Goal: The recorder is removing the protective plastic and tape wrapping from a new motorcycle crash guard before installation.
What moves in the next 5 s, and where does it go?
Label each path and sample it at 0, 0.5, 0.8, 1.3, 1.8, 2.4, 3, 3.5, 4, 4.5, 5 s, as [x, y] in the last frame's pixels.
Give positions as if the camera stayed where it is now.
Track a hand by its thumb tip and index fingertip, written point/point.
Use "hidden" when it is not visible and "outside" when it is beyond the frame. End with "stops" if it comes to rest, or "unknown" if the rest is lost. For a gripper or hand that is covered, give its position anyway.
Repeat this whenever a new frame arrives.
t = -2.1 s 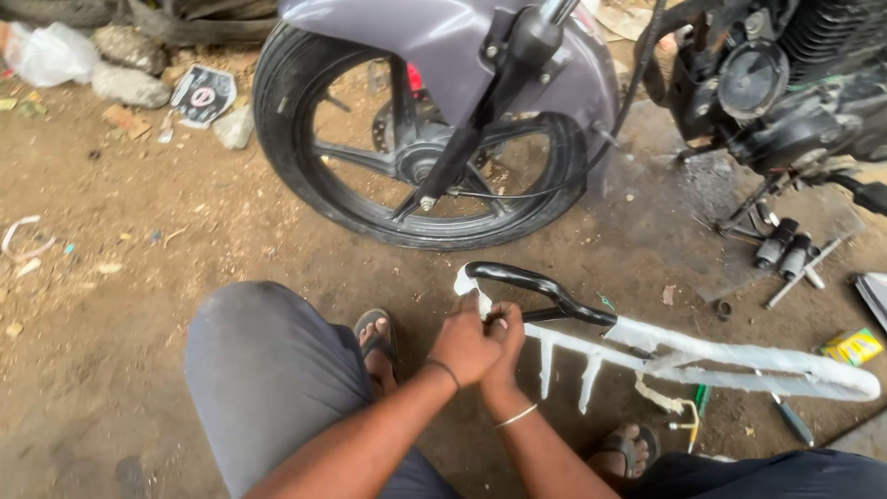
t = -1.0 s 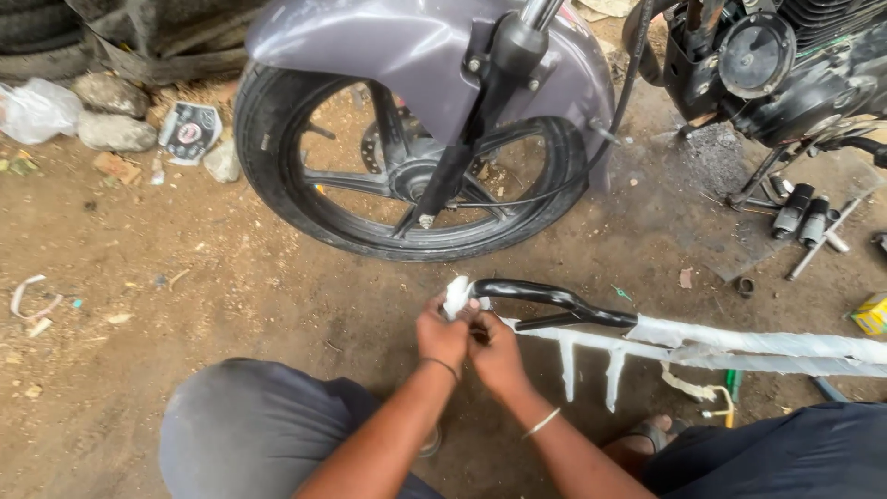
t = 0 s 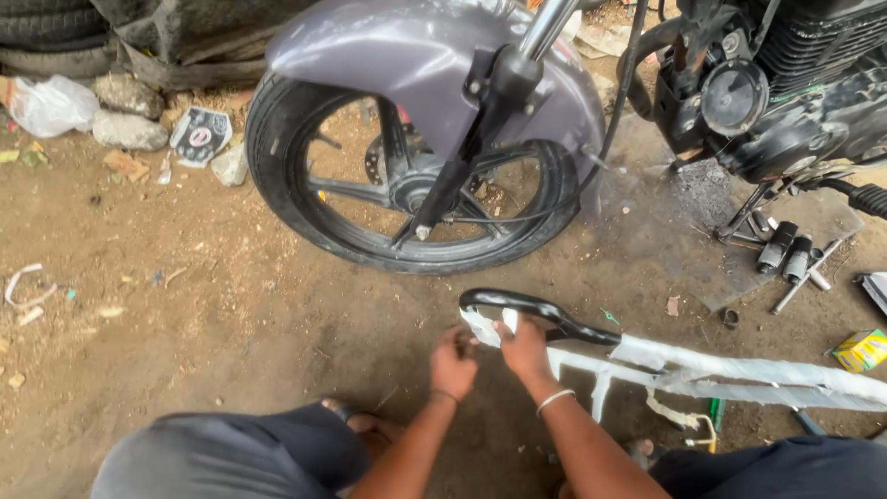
black crash guard in white wrapping: [665, 366] [656, 359] [657, 360] [659, 360] [658, 364] [663, 361] [661, 356] [657, 365] [645, 368] [645, 353] [654, 341]
long white plastic wrapping strip: [484, 326] [477, 324] [478, 333] [471, 324] [449, 332] [479, 298] [474, 327] [480, 337] [496, 302] [475, 342] [468, 321]
left hand: [468, 339]/[470, 332] [496, 330]/[491, 345] [467, 313]/[489, 339] [458, 321]/[442, 336] [449, 333]/[445, 344] [472, 289]/[476, 287] [463, 303]/[459, 308] [485, 314]/[479, 300] [471, 323]/[466, 314] [472, 316]/[473, 304] [481, 291]/[477, 288]
right hand: [496, 322]/[515, 310] [492, 351]/[480, 343] [488, 337]/[489, 328] [474, 344]/[475, 340] [462, 373]/[446, 354] [489, 315]/[505, 287] [478, 321]/[479, 303] [488, 317]/[490, 309] [506, 298]/[509, 290] [477, 369]/[483, 358] [418, 456]/[421, 448]

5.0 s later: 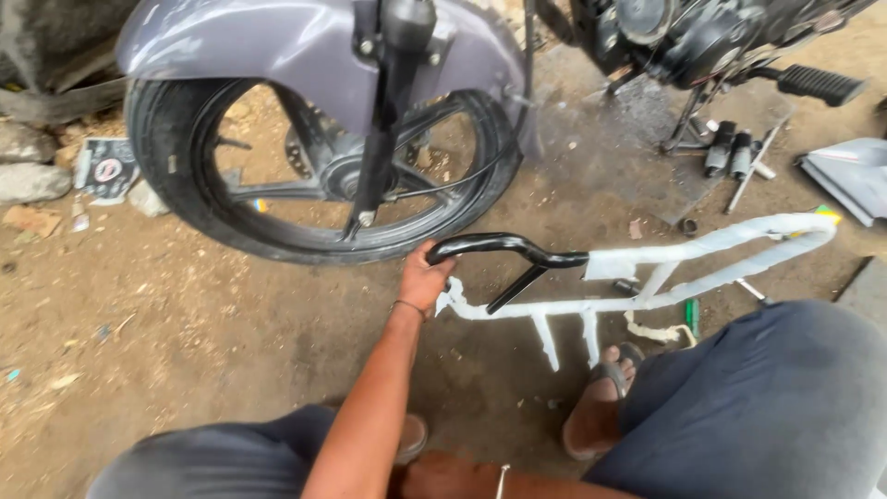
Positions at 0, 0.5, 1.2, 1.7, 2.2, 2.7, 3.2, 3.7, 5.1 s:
black crash guard in white wrapping: [638, 274] [639, 288] [641, 285] [640, 288] [651, 298] [647, 293] [645, 286] [639, 284] [637, 286]
long white plastic wrapping strip: [450, 297] [450, 297] [451, 275] [456, 281] [430, 278] [428, 266] [477, 252] [463, 289] [454, 250]
left hand: [457, 261]/[453, 259] [466, 269]/[461, 257] [454, 280]/[447, 272] [433, 277]/[429, 277] [444, 277]/[446, 278] [442, 272]/[448, 274] [472, 257]/[471, 267] [468, 249]/[478, 258] [447, 254]/[461, 246]
right hand: [428, 440]/[430, 431] [463, 361]/[484, 366] [543, 284]/[559, 256] [538, 283]/[551, 273] [552, 286]/[564, 274] [553, 282]/[565, 269] [554, 287]/[567, 273] [554, 288]/[562, 269] [547, 285]/[557, 268]

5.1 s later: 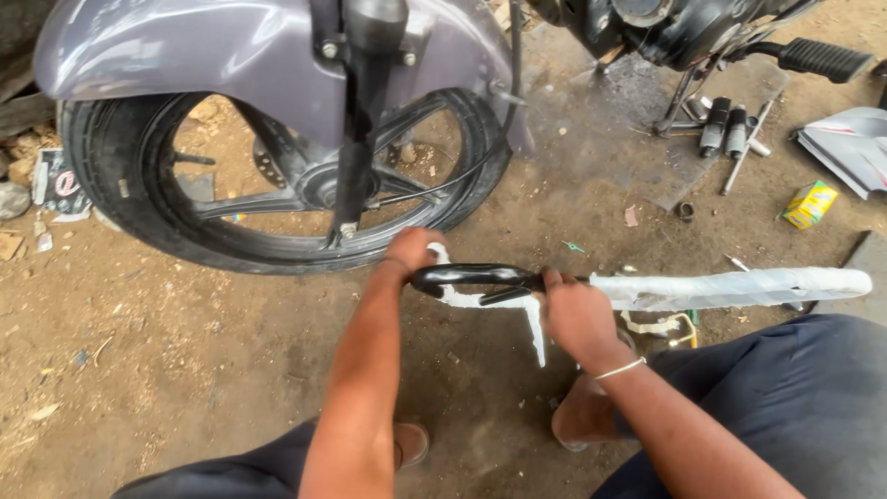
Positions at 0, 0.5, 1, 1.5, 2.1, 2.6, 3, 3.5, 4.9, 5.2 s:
black crash guard in white wrapping: [635, 292] [631, 290] [628, 288] [627, 285] [626, 288] [624, 277] [626, 276] [635, 290] [649, 311] [650, 302]
long white plastic wrapping strip: [441, 258] [474, 320] [477, 334] [444, 247] [422, 304] [432, 287] [426, 299] [458, 302] hidden [10, 462]
left hand: [434, 263]/[448, 253] [398, 274]/[398, 280] [453, 306]/[450, 311] [433, 241]/[442, 225] [461, 314]/[434, 315] [454, 292]/[459, 299] [464, 296]/[469, 316] [428, 309]/[434, 304] unknown

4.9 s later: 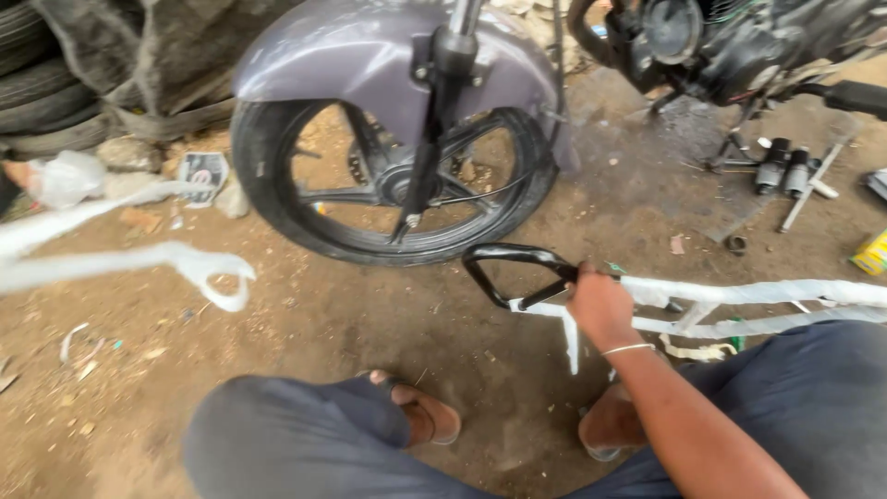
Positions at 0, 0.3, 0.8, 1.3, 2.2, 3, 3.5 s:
black crash guard in white wrapping: [665, 305] [664, 294] [652, 278] [652, 278] [644, 285] [666, 272] [664, 318]
long white plastic wrapping strip: hidden [137, 367] [203, 369] stops
small white plastic wrapping scrap: hidden hidden [526, 316] [428, 303] [319, 113] stops
right hand: [570, 285]/[584, 271] [564, 284]/[581, 281] [531, 293]/[523, 305] [488, 340]/[499, 315] [636, 287]/[652, 287] [651, 317]/[654, 317] [675, 391]/[670, 356]

